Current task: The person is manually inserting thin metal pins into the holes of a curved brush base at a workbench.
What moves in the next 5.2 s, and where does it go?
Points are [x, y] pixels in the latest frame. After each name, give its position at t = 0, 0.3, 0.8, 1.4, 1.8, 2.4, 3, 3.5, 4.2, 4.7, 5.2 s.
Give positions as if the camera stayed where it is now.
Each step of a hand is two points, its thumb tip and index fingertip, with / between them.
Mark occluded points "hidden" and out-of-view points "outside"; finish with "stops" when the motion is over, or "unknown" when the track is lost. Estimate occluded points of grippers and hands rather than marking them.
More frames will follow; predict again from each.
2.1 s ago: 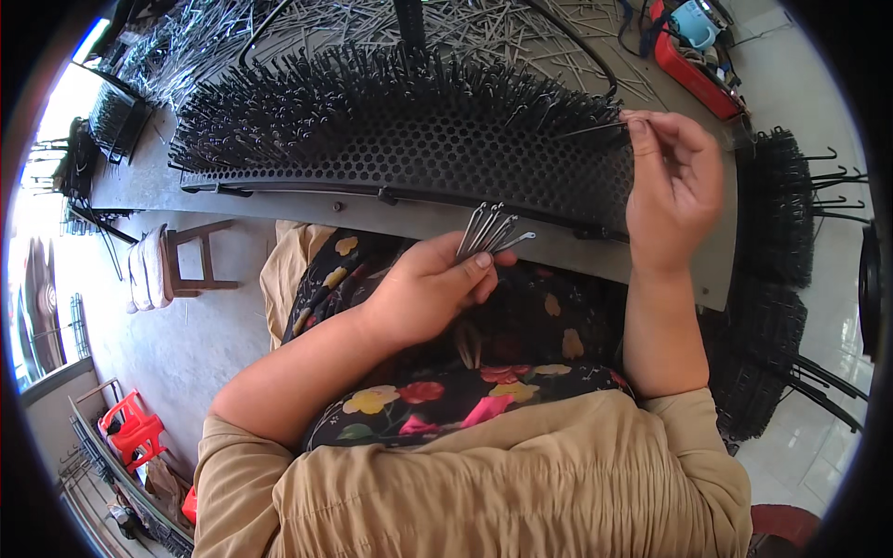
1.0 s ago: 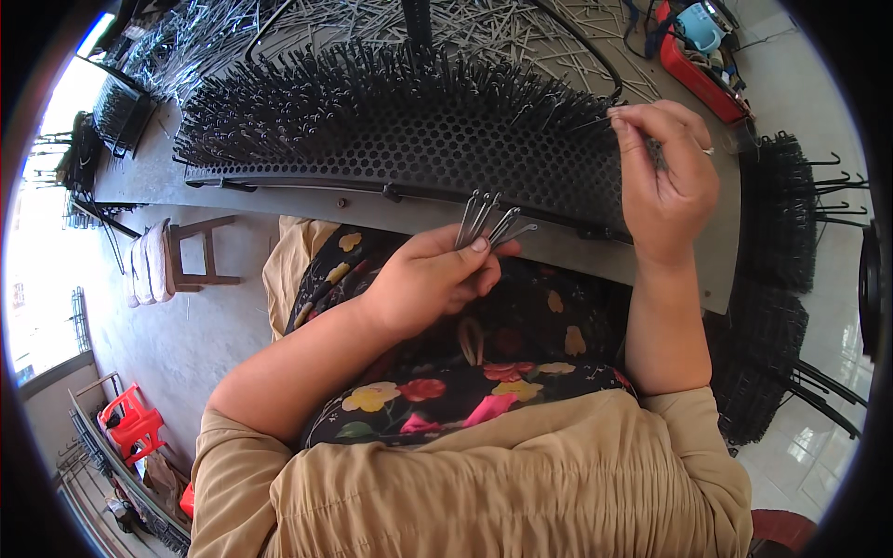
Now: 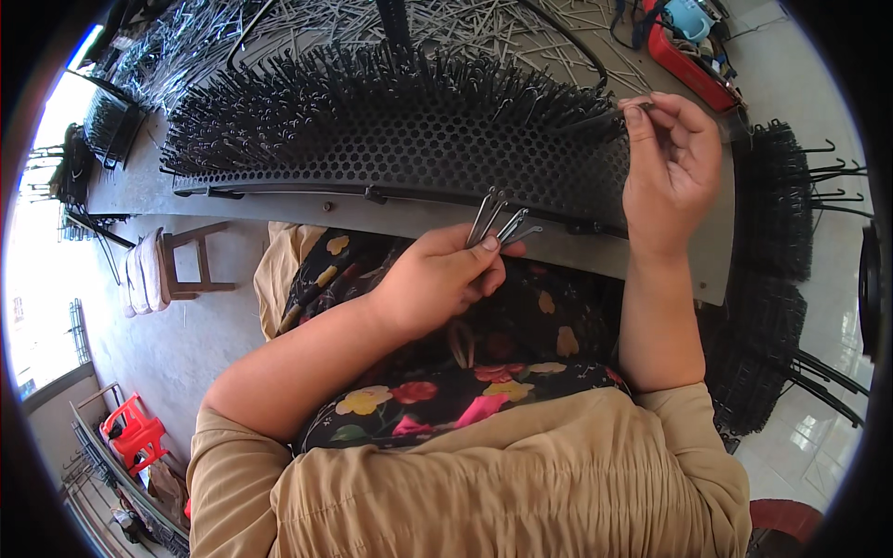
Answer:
small bunch of metal pins: [495, 223] [495, 224] [496, 224] [492, 222] [489, 218] [489, 219] [459, 223] [499, 224] [495, 192] [494, 206] [489, 202]
thin hooked metal pin: [603, 119] [617, 115] [604, 117] [565, 120] [560, 112] hidden hidden hidden hidden hidden hidden
thin hooked metal pin: hidden hidden hidden hidden hidden hidden hidden hidden [586, 178] [620, 124] [605, 130]
left hand: [492, 238]/[515, 256] [493, 240]/[516, 258] [494, 241]/[516, 257] [491, 240]/[511, 256] [491, 238]/[513, 251] [499, 244]/[524, 245] [472, 250]/[492, 243] [501, 244]/[524, 248] [507, 223]/[519, 228] [503, 238]/[511, 248] [502, 237]/[508, 245]
right hand: [637, 110]/[659, 94] [643, 111]/[661, 96] [639, 112]/[652, 98] [590, 111]/[589, 97] [584, 106]/[576, 90] [546, 218]/[542, 200] [783, 93]/[778, 92] [537, 240]/[538, 219] [635, 133]/[636, 110] [652, 115]/[680, 108] [627, 121]/[646, 115]

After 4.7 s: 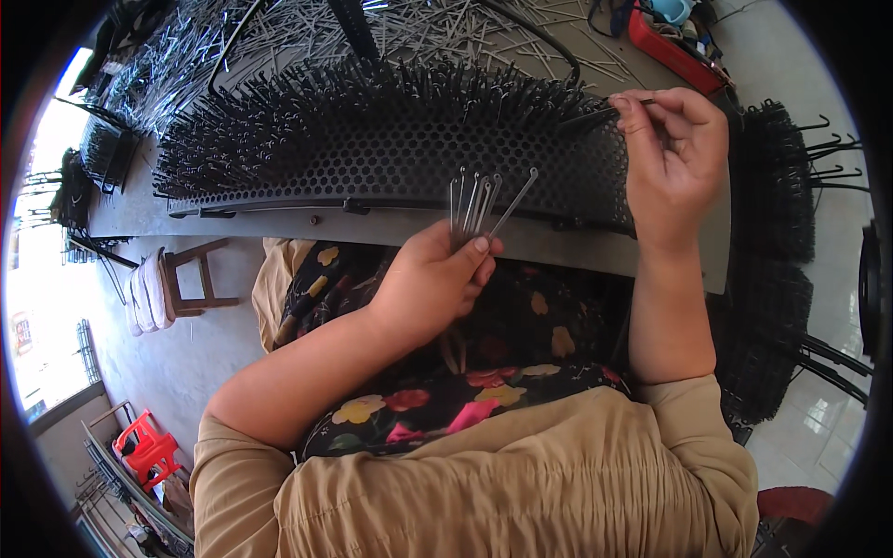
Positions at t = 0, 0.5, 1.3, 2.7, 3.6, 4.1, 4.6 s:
small bunch of metal pins: [473, 209] [468, 206] [489, 223] [483, 218] [471, 219] [458, 211] [416, 214]
thin hooked metal pin: [513, 205] [510, 201] [522, 212] [627, 127] [592, 127] [587, 122] hidden
left hand: [483, 240]/[493, 250] [482, 239]/[490, 247] [494, 252]/[513, 257] [488, 249]/[505, 260] [477, 247]/[494, 256] [467, 235]/[486, 237] [422, 236]/[434, 249]
right hand: [626, 101]/[654, 91] [600, 111]/[618, 102] [563, 186]/[570, 151] [650, 120]/[686, 107] [608, 119]/[625, 93] [602, 126]/[612, 119] [435, 212]/[432, 193]

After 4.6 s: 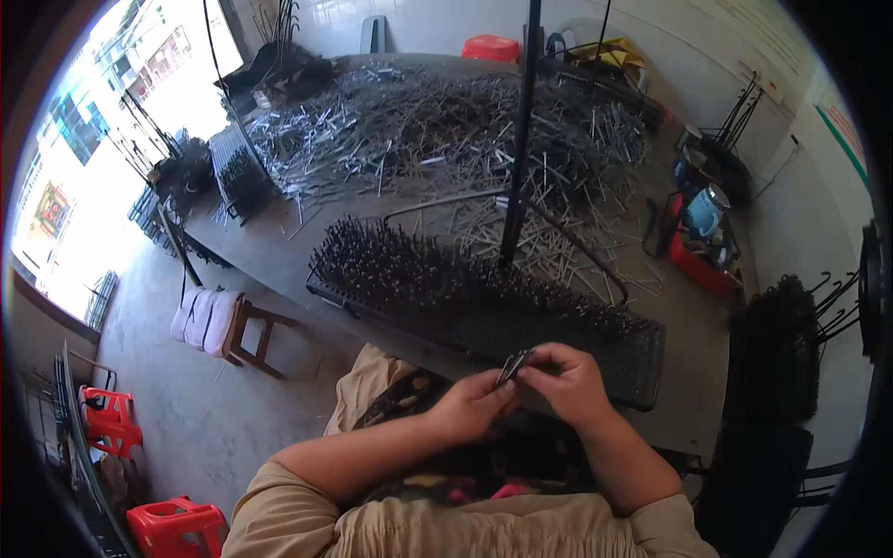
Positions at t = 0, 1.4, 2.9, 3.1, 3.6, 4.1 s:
small bunch of metal pins: [509, 368] [443, 361] [443, 366] [448, 349] [456, 340] [452, 341]
thin hooked metal pin: hidden hidden [460, 367] [463, 353] [495, 291] hidden
left hand: [510, 383]/[514, 393] [442, 379]/[453, 387] [445, 383]/[461, 391] [447, 370]/[463, 382] [454, 361]/[466, 371] [453, 361]/[468, 369]
right hand: [523, 370]/[524, 358] [490, 271]/[494, 257] [474, 359]/[472, 347] [477, 340]/[475, 329] [519, 287]/[519, 278] [480, 335]/[484, 317]

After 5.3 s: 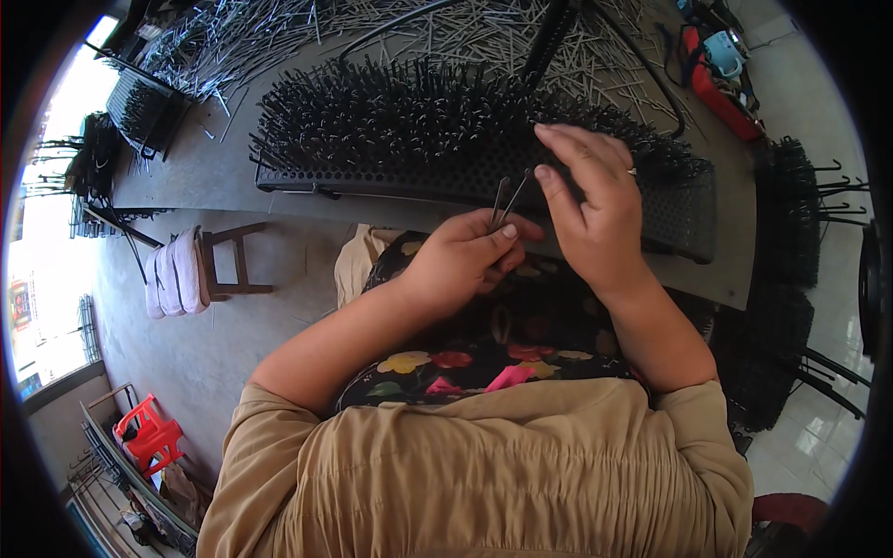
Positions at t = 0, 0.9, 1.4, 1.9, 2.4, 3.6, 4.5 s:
thin hooked metal pin: [516, 194] [565, 126] [558, 123] hidden hidden hidden hidden
left hand: [511, 228]/[535, 237] [511, 238]/[530, 244] [512, 235]/[530, 242] [511, 235]/[530, 241] [513, 262]/[542, 300] [522, 272]/[525, 253] [364, 40]/outside
right hand: [549, 171]/[539, 136] [574, 125]/[591, 103] [572, 123]/[590, 99] [574, 124]/[567, 118] [523, 233]/[511, 213] [576, 139]/[574, 124] [708, 233]/[721, 216]

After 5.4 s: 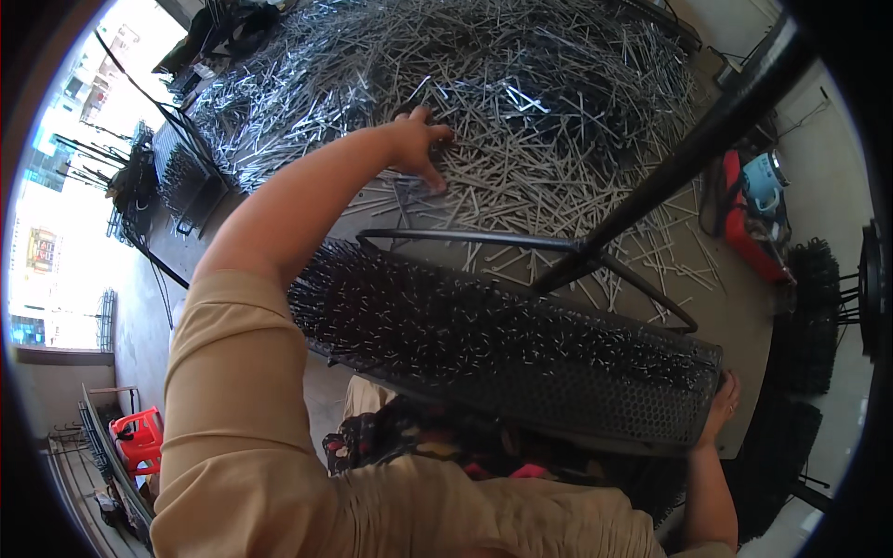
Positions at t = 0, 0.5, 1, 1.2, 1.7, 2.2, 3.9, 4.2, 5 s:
large bundle of metal pins: hidden hidden hidden hidden hidden hidden [440, 161] [438, 165] [419, 111]
left hand: [436, 188]/[451, 134] [430, 160]/[435, 113] [470, 225]/[516, 225] [403, 187]/[439, 177] [442, 177]/[424, 131] [433, 200]/[440, 118] [418, 179]/[410, 164] [416, 174]/[415, 159] [406, 137]/[404, 118]

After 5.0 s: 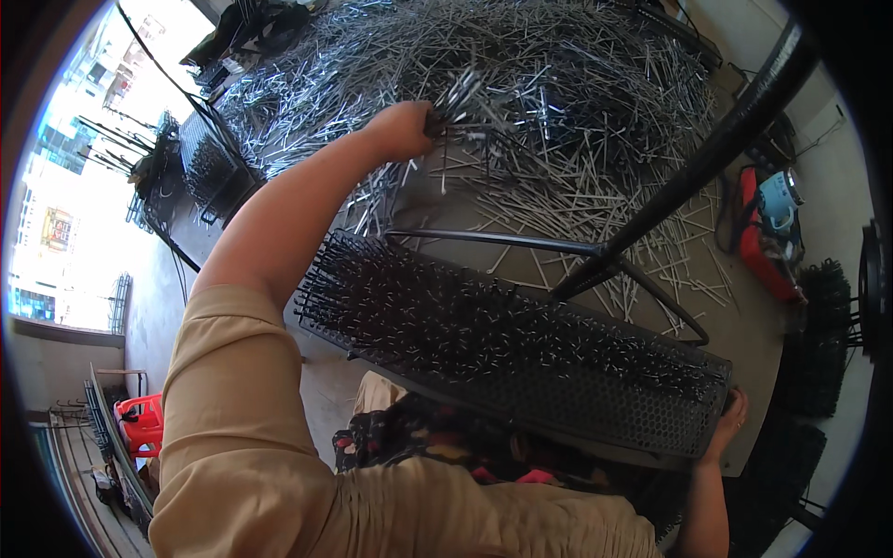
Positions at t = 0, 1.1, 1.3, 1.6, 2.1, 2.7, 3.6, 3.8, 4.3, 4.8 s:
large bundle of metal pins: [441, 117] [419, 8] [429, 18] [419, 12] [389, 9] [468, 516] [484, 525] [486, 513] [460, 477] [469, 468]
left hand: [428, 142]/[426, 123] outside outside outside outside [500, 518]/[501, 520] [507, 513]/[523, 510] [509, 501]/[519, 500] [478, 464]/[471, 445] [489, 453]/[478, 429]
right hand: [717, 402]/[736, 391] [728, 401]/[735, 389] [729, 400]/[736, 387] [724, 399]/[736, 388] [720, 393]/[735, 385] [581, 523]/[565, 458] [491, 486]/[477, 466] [503, 494]/[497, 450] [459, 514]/[462, 467] [464, 508]/[457, 469]

